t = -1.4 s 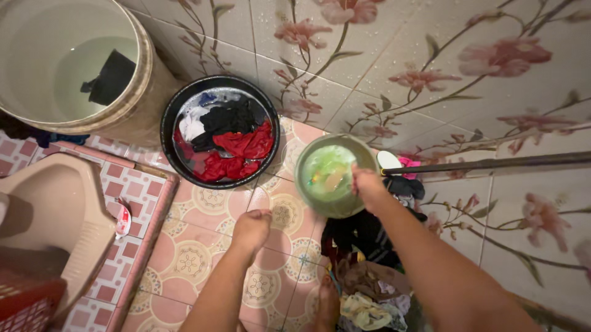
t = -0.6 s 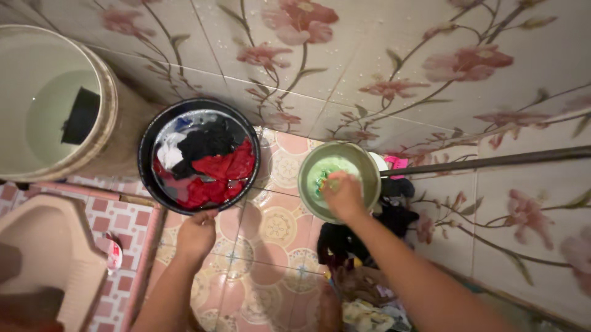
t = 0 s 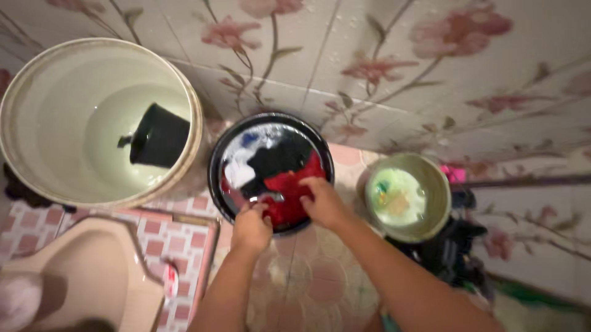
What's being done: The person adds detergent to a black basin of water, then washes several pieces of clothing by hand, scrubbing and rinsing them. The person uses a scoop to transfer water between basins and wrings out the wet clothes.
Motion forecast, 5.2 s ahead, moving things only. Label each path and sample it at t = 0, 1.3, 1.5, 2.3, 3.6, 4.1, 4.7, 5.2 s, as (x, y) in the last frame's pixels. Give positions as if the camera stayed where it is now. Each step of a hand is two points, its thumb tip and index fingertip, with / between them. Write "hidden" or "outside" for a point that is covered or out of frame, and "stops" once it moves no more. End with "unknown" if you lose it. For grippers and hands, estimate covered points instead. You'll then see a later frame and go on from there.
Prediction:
black garment: (277, 161) (267, 138) (266, 135) (271, 149) (257, 152) (267, 141) (274, 165) (273, 162)
left hand: (267, 218)/(265, 204) (255, 130)/(242, 128) (254, 132)/(246, 121) (266, 138)/(260, 127) (228, 123)/(227, 109) (258, 139)/(255, 135) (268, 98)/(261, 101) (270, 96)/(275, 103)
right hand: (301, 202)/(302, 185) (269, 150)/(274, 137) (272, 142)/(272, 125) (286, 148)/(279, 124) (272, 129)/(271, 113) (277, 149)/(277, 136) (274, 104)/(271, 103) (285, 130)/(276, 81)

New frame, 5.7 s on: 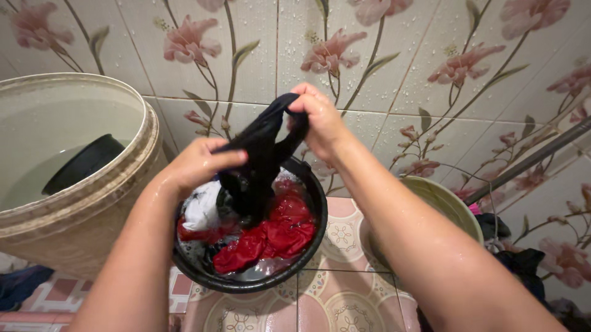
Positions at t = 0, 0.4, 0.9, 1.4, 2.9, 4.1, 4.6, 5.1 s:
black garment: (259, 157) (239, 196) (239, 275) stops
red pants: (268, 238) (256, 243) (257, 171) (264, 223) (250, 233) (233, 204) (240, 217) (262, 216)
left hand: (243, 157)/(242, 159) (240, 197)/(235, 179) (257, 170)/(259, 155) (248, 231)/(249, 210) (219, 245)/(220, 238) (207, 144)/(199, 150) (229, 235)/(214, 193) (239, 226)/(243, 198)
right hand: (291, 108)/(290, 104) (269, 243)/(268, 221) (261, 116)/(267, 119) (280, 238)/(273, 211) (291, 216)/(270, 212) (270, 184)/(285, 185) (277, 207)/(247, 180) (279, 244)/(261, 205)

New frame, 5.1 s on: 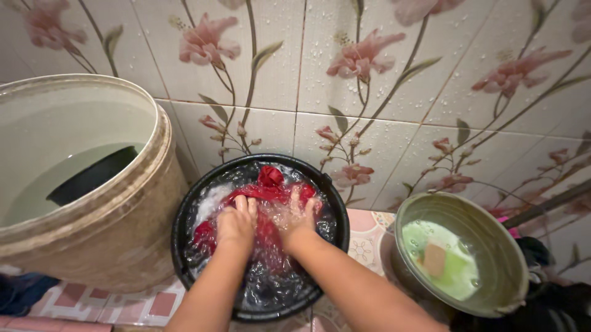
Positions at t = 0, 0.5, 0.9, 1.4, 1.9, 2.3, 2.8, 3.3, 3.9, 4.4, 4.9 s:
red pants: (266, 217) (241, 207) (216, 144) (188, 59) (317, 37) (386, 230) (355, 311) (342, 323) (342, 323) hidden hidden
bundle of dark, grey and blue clothes: (20, 290) (20, 290) (20, 290) (20, 290) (20, 290) (20, 290) (20, 290) (20, 290) (20, 290) (20, 290) outside
left hand: (242, 227)/(247, 198) (188, 234)/(174, 220) (115, 61)/(116, 50) outside outside (410, 180)/(408, 184) outside/(339, 326) (325, 281)/(320, 273) (145, 255)/(139, 245) outside outside
right hand: (284, 247)/(265, 206) (309, 194)/(292, 189) (310, 38)/(276, 41) outside outside (420, 160)/(411, 158) outside (358, 248)/(347, 252) (217, 204)/(220, 170) outside (6, 280)/outside

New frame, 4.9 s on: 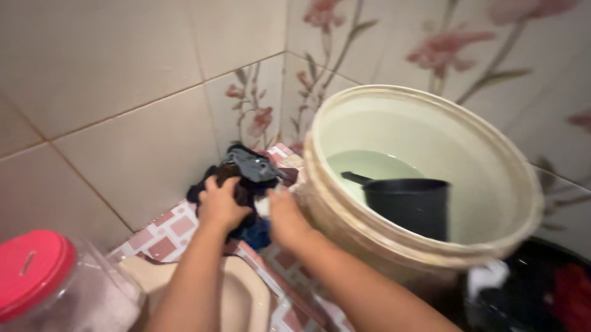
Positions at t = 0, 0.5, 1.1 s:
bundle of dark, grey and blue clothes: (242, 192) (259, 189) (272, 195)
left hand: (248, 214)/(239, 181) (272, 210)/(265, 175) (281, 199)/(262, 186)
right hand: (273, 221)/(268, 193) (289, 233)/(301, 179) (291, 243)/(305, 184)

